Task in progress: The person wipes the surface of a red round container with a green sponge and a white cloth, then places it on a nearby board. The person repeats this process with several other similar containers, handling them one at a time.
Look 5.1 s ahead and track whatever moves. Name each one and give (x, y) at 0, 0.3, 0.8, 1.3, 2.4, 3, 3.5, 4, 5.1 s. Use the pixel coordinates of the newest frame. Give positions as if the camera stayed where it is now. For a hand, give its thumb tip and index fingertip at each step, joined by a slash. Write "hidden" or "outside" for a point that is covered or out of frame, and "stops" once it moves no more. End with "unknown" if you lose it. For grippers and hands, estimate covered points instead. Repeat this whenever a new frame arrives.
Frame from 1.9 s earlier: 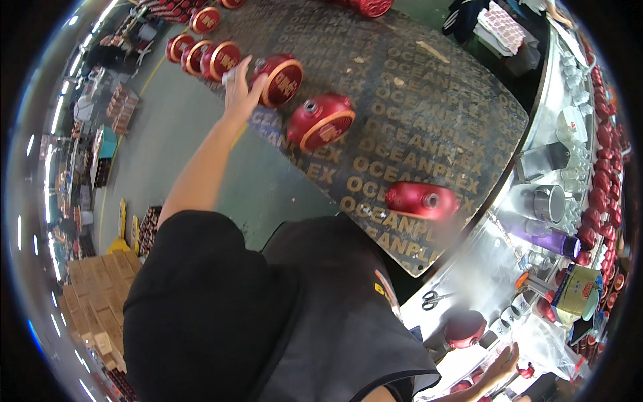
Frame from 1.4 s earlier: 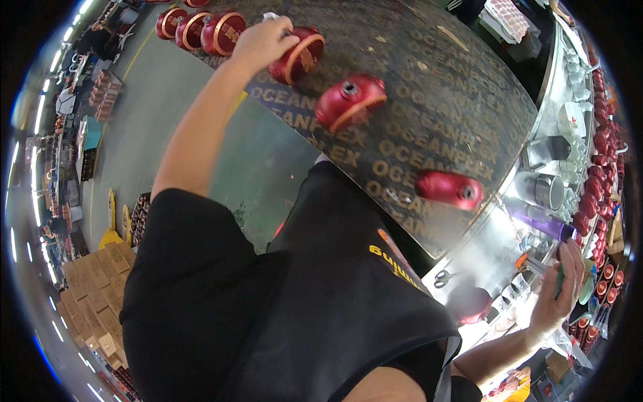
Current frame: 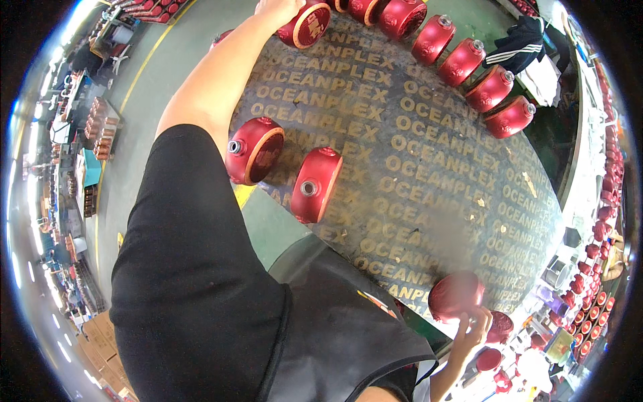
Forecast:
red round container with gold label: (316, 184) (316, 184) (316, 184) (316, 184) (316, 184) (316, 184) (316, 184) (316, 182) (251, 154)
red round container with gold label: (456, 296) (457, 297) (464, 288) (479, 218) (254, 72) stops
red round container with gold label: (498, 327) (498, 327) (498, 327) (498, 327) (498, 327) (498, 327) (498, 327) (498, 327) (499, 309)
red round container with gold label: (254, 151) (254, 151) (260, 145) (243, 126) (233, 123) (229, 124) (223, 125) (217, 123) (217, 123)
red round container with gold label: (304, 22) (303, 25) (268, 38) (223, 61) stops
flat green sponge: (470, 324) (473, 324) (487, 307) (510, 254) hidden hidden hidden (523, 317) (521, 324)
small white cloth: hidden hidden (215, 108) (195, 104) (188, 105) (186, 104) (174, 105) (276, 169) (208, 136)
left hand: (302, 1)/(294, 0) outside (253, 136)/(244, 122) (223, 121)/(216, 115) (213, 117)/(209, 110) (209, 117)/(208, 108) (203, 112)/(199, 99) (318, 194)/(313, 172) (241, 150)/(233, 141)
right hand: (465, 315)/(471, 312) (466, 316)/(475, 312) (481, 299)/(488, 295) (514, 226)/(519, 214) (244, 49)/(260, 41) (243, 52)/(253, 50) (311, 58)/(321, 36) (521, 304)/(532, 295) (519, 313)/(524, 311)

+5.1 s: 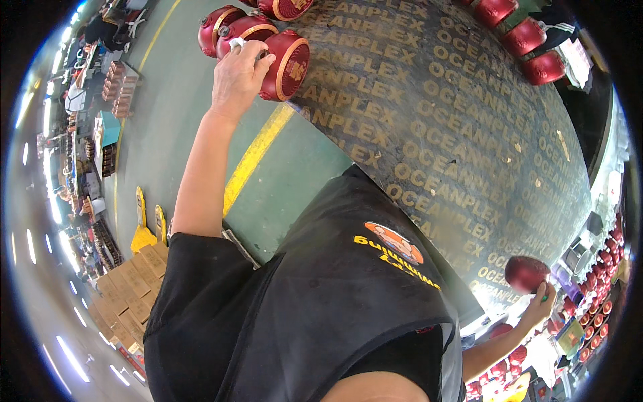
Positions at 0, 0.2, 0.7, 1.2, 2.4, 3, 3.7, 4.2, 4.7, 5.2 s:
red round container with gold label: (281, 65) (279, 63) (282, 55) (282, 51) (351, 71) (361, 79) (371, 83) (380, 90) (357, 90) (312, 10)
red round container with gold label: (526, 273) (537, 210) outside outside hidden hidden outside stops
flat green sponge: (545, 296) (567, 237) hidden hidden (402, 162) (400, 177) (400, 164) (400, 159) (393, 148) (408, 158)
small white cloth: (237, 43) (236, 42) (245, 51) (247, 52) hidden hidden (329, 27) (334, 33) (310, 34) outside
left hand: (272, 57)/(264, 49) (268, 54)/(262, 47) (276, 58)/(267, 44) (278, 57)/(266, 44) (282, 28)/(299, 29) (297, 27)/(308, 27) (325, 38)/(332, 32) (342, 67)/(337, 43) (314, 67)/(311, 45) outside
right hand: (545, 283)/(549, 283) (562, 225)/(568, 221) outside outside (382, 128)/(403, 87) (378, 143)/(406, 97) (406, 130)/(401, 107) (423, 124)/(408, 102) (417, 111)/(389, 95) (415, 129)/(405, 117)

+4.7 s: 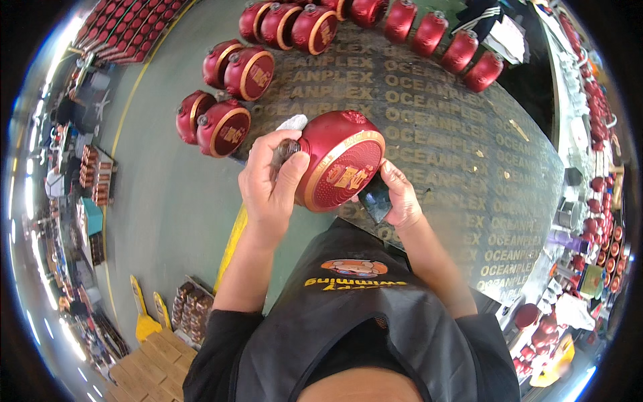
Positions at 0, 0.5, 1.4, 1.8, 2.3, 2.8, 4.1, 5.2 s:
red round container with gold label: (337, 161) (278, 90) (278, 72) (267, 69) (281, 72) (494, 235) hidden hidden
plain red round container: (526, 316) (526, 316) (526, 316) (526, 316) (526, 316) (526, 316) (510, 350) (482, 366)
flat green sponge: (376, 199) (389, 202) (455, 281) (470, 303) (461, 363) (457, 377) (458, 392) hidden
small white cloth: (292, 124) (248, 72) hidden hidden (249, 37) (552, 175) hidden hidden
left hand: (302, 153)/(294, 133) (275, 72)/(263, 65) (269, 53)/(260, 45) (254, 51)/(247, 45) (292, 34)/(271, 19) (539, 189)/(550, 174) (514, 353)/(521, 346) (423, 245)/(417, 242)
right hand: (387, 162)/(360, 154) (388, 176)/(377, 167) (452, 245)/(447, 233) (481, 292)/(478, 283) (477, 358)/(480, 354) (475, 368)/(479, 367) (459, 388)/(469, 390) (361, 322)/(358, 320)

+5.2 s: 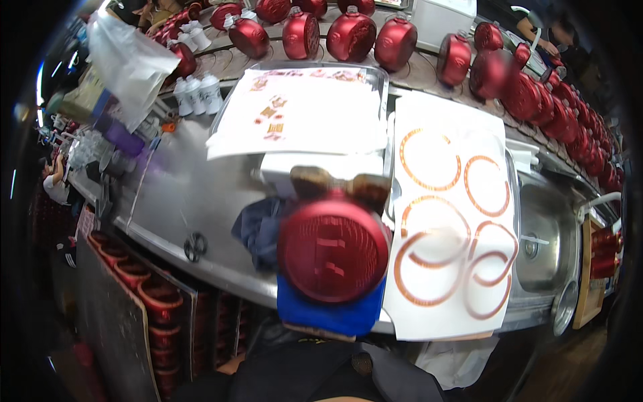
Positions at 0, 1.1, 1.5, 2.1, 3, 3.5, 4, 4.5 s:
plain red round container: (248, 37) (318, 31) (342, 38) (185, 114) (171, 134) stops
plain red round container: (352, 37) (352, 37) (352, 37) (462, 66) (447, 52) (223, 167) (192, 183) (181, 184)
left hand: (248, 331)/(247, 337) (309, 4)/outside (333, 7)/(323, 6) (159, 84)/(157, 89) (198, 84)/(192, 63) (183, 200)/(170, 165) (188, 194)/(160, 193) (190, 199)/(154, 198)
right hand: (388, 358)/(389, 357) (519, 252)/(521, 218) (448, 38)/(453, 30) (466, 34)/(474, 38) outside (331, 20)/(331, 16) (390, 109)/(400, 96) (393, 120)/(396, 111)

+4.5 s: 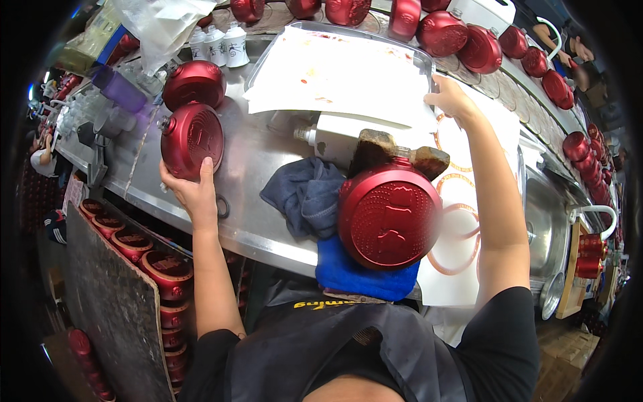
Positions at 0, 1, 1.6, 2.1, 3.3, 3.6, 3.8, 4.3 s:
flat green sponge: hidden hidden (512, 294) (520, 281) hidden hidden hidden hidden
small white cloth: (165, 186) (227, 86) hidden hidden hidden hidden hidden hidden
stack of white decal sheets: (342, 75) (343, 80) (356, 73) (344, 70) (351, 46) hidden hidden hidden
left hand: (209, 157)/(164, 156) (282, 96)/(256, 67) (234, 85)/(255, 82) (233, 61)/(252, 71) (246, 29)/(258, 33) (245, 19)/(257, 26) (259, 24)/(259, 45) outside/(257, 10)
right hand: (426, 99)/(428, 90) (466, 132)/(466, 107) (528, 293)/(531, 289) (531, 282)/(537, 278) (553, 285)/(542, 259) (511, 364)/(510, 357) (484, 341)/(482, 339) (451, 281)/(450, 281)

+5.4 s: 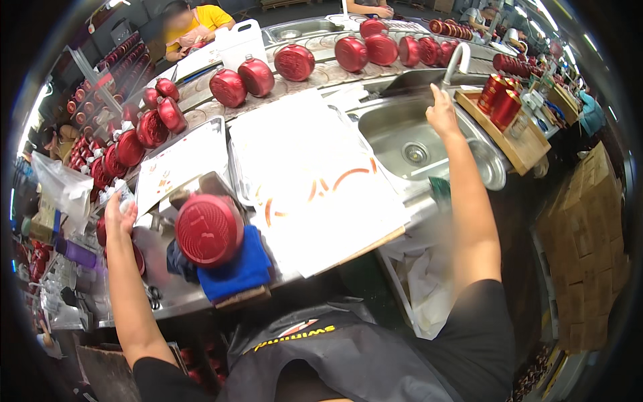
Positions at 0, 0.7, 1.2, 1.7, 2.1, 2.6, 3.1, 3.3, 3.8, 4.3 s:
rectangular metal tray: (417, 82) (393, 90) (364, 71) (328, 53) (322, 34) (282, 91) (278, 100) (280, 101) (277, 116) (269, 128)
stack of white decal sheets: (181, 166) (181, 166) (181, 166) (169, 178) (168, 179) (172, 172) (183, 167) (188, 168) (176, 164) (171, 155)
left hand: (117, 191)/(120, 196) (124, 206)/(129, 214) (137, 188)/(134, 193) (143, 220)/(139, 219) (131, 211)/(143, 205) (136, 196)/(150, 192) (136, 175)/(153, 177) (143, 172)/(156, 172) (149, 192)/(155, 181) (143, 195)/(149, 182)
right hand: (431, 106)/(431, 84) (412, 75)/(408, 74) unknown

